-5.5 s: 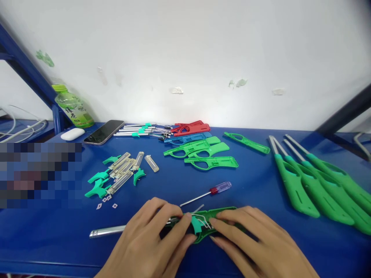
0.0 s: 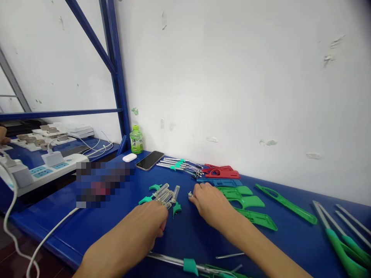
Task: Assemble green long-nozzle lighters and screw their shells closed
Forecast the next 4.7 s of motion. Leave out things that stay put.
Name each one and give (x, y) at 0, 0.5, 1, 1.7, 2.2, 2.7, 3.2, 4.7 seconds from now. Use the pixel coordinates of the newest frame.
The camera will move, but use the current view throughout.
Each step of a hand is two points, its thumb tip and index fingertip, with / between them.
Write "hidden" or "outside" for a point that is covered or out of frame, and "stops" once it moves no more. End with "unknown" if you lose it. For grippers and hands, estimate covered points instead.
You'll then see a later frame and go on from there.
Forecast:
clear plastic fuel tank: (192, 197) (213, 203) (205, 212) (205, 211) (207, 210) (208, 214) (209, 225) (210, 218)
left hand: (150, 228)/(160, 234) (165, 221)/(173, 228) (188, 197)/(189, 203) (190, 199)/(193, 206) (196, 196)/(197, 203) (201, 198)/(197, 205) (197, 199)/(204, 211) (202, 203)/(209, 209)
right hand: (190, 202)/(191, 191) (211, 203)/(213, 205) (206, 212)/(200, 214) (205, 211)/(200, 214) (208, 209)/(204, 217) (209, 209)/(199, 213) (207, 215)/(204, 222) (210, 214)/(208, 220)

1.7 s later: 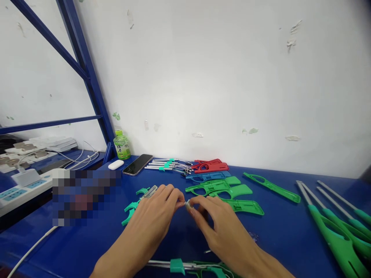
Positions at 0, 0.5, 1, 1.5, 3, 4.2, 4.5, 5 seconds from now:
clear plastic fuel tank: (192, 208) (192, 207) (192, 211) (193, 222) (193, 215) (191, 208) (190, 211) (225, 177)
small white plastic valve lever: (185, 203) (185, 202) (185, 203) (185, 207) (188, 203) (187, 202) (187, 204) (220, 171)
left hand: (175, 198)/(179, 205) (178, 194)/(180, 202) (183, 196)/(180, 204) (176, 198)/(183, 209) (179, 201)/(186, 206) (180, 197)/(185, 203) (176, 198)/(184, 207) (188, 208)/(198, 207)
right hand: (189, 209)/(186, 212) (189, 206)/(187, 215) (188, 206)/(181, 212) (185, 213)/(185, 220) (187, 211)/(188, 217) (189, 209)/(186, 200) (188, 211)/(186, 202) (225, 177)/(222, 194)

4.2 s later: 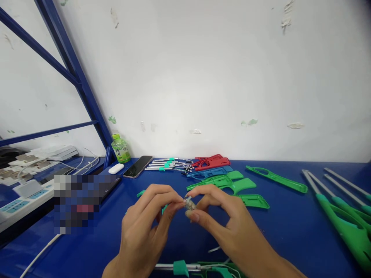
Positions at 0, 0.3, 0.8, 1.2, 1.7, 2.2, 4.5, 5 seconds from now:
green lighter body with metal nozzle: (201, 269) (201, 269) (201, 269) (222, 274) (219, 273) hidden outside outside
clear plastic fuel tank: (191, 208) (190, 210) (224, 173) (262, 260) (255, 255) (255, 255) (263, 274) (275, 265)
small white plastic valve lever: (188, 201) (188, 203) (219, 167) (247, 255) (241, 248) (241, 248) (249, 267) (258, 256)
left hand: (177, 198)/(182, 203) (173, 199)/(182, 207) (187, 208)/(197, 206) (202, 261)/(214, 262) (191, 260)/(209, 255) unknown
right hand: (188, 209)/(184, 200) (187, 211)/(185, 202) (222, 173)/(222, 191) (245, 253)/(246, 272) (236, 253)/(250, 274) (240, 253)/(242, 263) (255, 267)/(247, 273) (255, 269)/(255, 248)

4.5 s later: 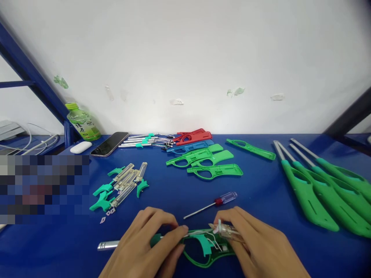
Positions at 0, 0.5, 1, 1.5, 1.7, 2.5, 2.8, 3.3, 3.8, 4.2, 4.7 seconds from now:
clear plastic fuel tank: (230, 231) (241, 224) (236, 226) (236, 227) (236, 228) (236, 231) (234, 232) (232, 234) (232, 231) (231, 231) (228, 237)
small white plastic valve lever: (219, 227) (228, 218) (220, 223) (219, 226) (218, 226) (218, 228) (217, 229) (215, 230) (216, 228) (215, 228) (213, 234)
left hand: (175, 236)/(191, 229) (198, 225)/(210, 227) (199, 225)/(211, 231) (199, 224)/(211, 230) (199, 224)/(210, 231) (200, 227)/(211, 235) (200, 227)/(211, 235) (200, 227)/(210, 237) (201, 228)/(213, 237) (198, 225)/(211, 230) (198, 229)/(212, 240)
right hand: (224, 226)/(216, 232) (224, 229)/(226, 212) (229, 226)/(228, 228) (226, 228)/(225, 228) (228, 230)/(226, 229) (226, 230)/(223, 231) (226, 231)/(221, 231) (226, 231)/(217, 228) (228, 232)/(218, 225) (227, 230)/(219, 226) (228, 233)/(214, 229)

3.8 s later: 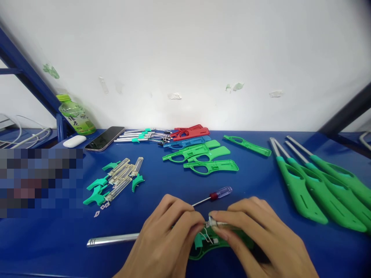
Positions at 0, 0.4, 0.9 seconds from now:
clear plastic fuel tank: (225, 224) (224, 224) (221, 230)

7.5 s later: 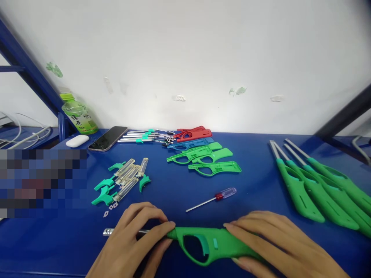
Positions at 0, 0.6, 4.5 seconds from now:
green lighter shell cover: (216, 243) (217, 243) (230, 243)
left hand: (164, 232)/(176, 227) (164, 233)/(178, 229) (189, 239)/(193, 227)
right hand: (243, 263)/(229, 233) (241, 254)/(227, 228) (235, 270)/(228, 233)

